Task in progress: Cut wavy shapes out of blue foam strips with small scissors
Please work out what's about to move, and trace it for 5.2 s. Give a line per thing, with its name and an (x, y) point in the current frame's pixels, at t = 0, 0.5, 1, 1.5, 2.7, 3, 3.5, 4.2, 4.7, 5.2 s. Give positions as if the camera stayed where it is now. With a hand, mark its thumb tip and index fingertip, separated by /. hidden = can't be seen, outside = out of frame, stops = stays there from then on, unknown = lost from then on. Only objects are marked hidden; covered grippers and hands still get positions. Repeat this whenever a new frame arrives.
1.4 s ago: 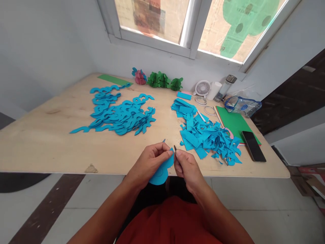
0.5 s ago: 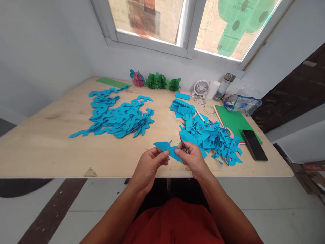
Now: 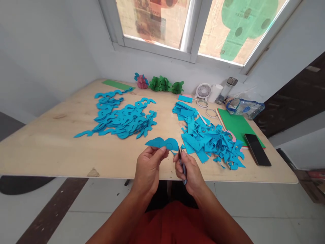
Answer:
small scissors: (182, 163) (178, 166) (179, 167) (179, 166) (178, 165) (178, 165) (178, 166) stops
left hand: (167, 147)/(162, 149) (172, 150)/(168, 150) (173, 151)/(170, 151) (174, 150)/(170, 153) (173, 150)/(168, 151) (172, 149)/(168, 150) (172, 151)/(168, 152) (174, 152)/(173, 158) (175, 154)/(171, 160) (173, 156)/(171, 161)
right hand: (182, 151)/(175, 161) (180, 151)/(173, 163) (181, 152)/(175, 164) (181, 153)/(176, 168) (180, 152)/(173, 165) (179, 152)/(173, 165) (177, 153)/(173, 167) (176, 154)/(173, 168) (175, 155)/(172, 170) (174, 156)/(171, 172)

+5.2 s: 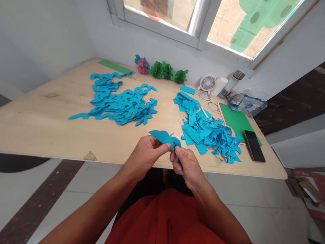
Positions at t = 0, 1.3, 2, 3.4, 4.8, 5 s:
blue foam strip piece: (166, 138) (166, 139) (169, 145) (174, 139) stops
small scissors: (177, 157) (175, 157) (187, 149) (178, 156) stops
right hand: (176, 146)/(172, 161) (174, 149)/(170, 163) (177, 147)/(179, 151) (179, 146)/(171, 158) stops

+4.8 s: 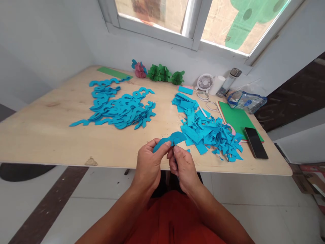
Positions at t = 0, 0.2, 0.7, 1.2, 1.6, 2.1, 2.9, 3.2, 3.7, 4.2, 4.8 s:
blue foam strip piece: (171, 140) (171, 139) (171, 140) (172, 140) (172, 140) (171, 140) (169, 140) (170, 142) (170, 145) (170, 146) (170, 147)
right hand: (175, 146)/(169, 160) (175, 146)/(170, 159) (175, 146)/(170, 160) (175, 145)/(171, 159) (175, 146)/(171, 160) (176, 145)/(171, 161) (174, 146)/(168, 159) (175, 145)/(169, 161) (175, 147)/(169, 161) (176, 147)/(173, 163) (175, 149)/(174, 166)

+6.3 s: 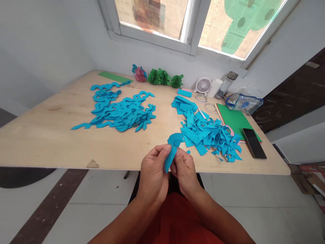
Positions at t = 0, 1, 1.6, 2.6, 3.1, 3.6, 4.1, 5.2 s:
blue foam strip piece: (173, 149) (176, 174) (176, 165) (181, 153) (177, 141) (173, 135) (175, 136) (177, 140)
small scissors: hidden (196, 166) (220, 143) (196, 159) (179, 165) (176, 157) (176, 155) (177, 158)
left hand: (173, 147)/(171, 152) (176, 171)/(173, 172) (177, 160)/(172, 163) (180, 167)/(175, 166) (172, 148)/(166, 149) (168, 139)/(163, 142) (172, 140)/(166, 142) (174, 143)/(169, 146)
right hand: (176, 149)/(174, 163) (190, 166)/(184, 162) (211, 142)/(212, 137) (191, 160)/(186, 160) (180, 153)/(171, 165) (176, 146)/(168, 158) (176, 143)/(169, 155) (177, 145)/(170, 158)

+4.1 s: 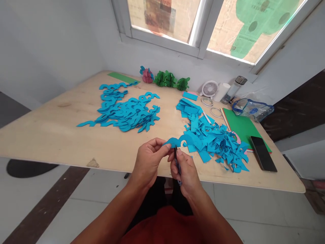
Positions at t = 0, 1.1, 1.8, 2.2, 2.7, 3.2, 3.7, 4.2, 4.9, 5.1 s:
blue foam strip piece: (178, 142) (179, 146) (180, 146) (180, 147) (180, 148) (181, 150) (180, 150) (174, 139) (179, 141) (178, 141)
left hand: (174, 145)/(168, 147) (176, 149)/(171, 152) (176, 151)/(171, 155) (176, 151)/(171, 155) (175, 152)/(169, 155) (174, 153)/(169, 156) (171, 154)/(167, 160) (171, 151)/(168, 153) (177, 154)/(175, 160) (177, 154)/(175, 160)
right hand: (178, 149)/(170, 161) (179, 151)/(171, 164) (180, 152)/(171, 166) (179, 153)/(171, 167) (178, 155)/(173, 169) (178, 156)/(173, 171) (178, 156)/(172, 171) (177, 156)/(172, 168) (180, 155)/(173, 168) (180, 154)/(173, 168)

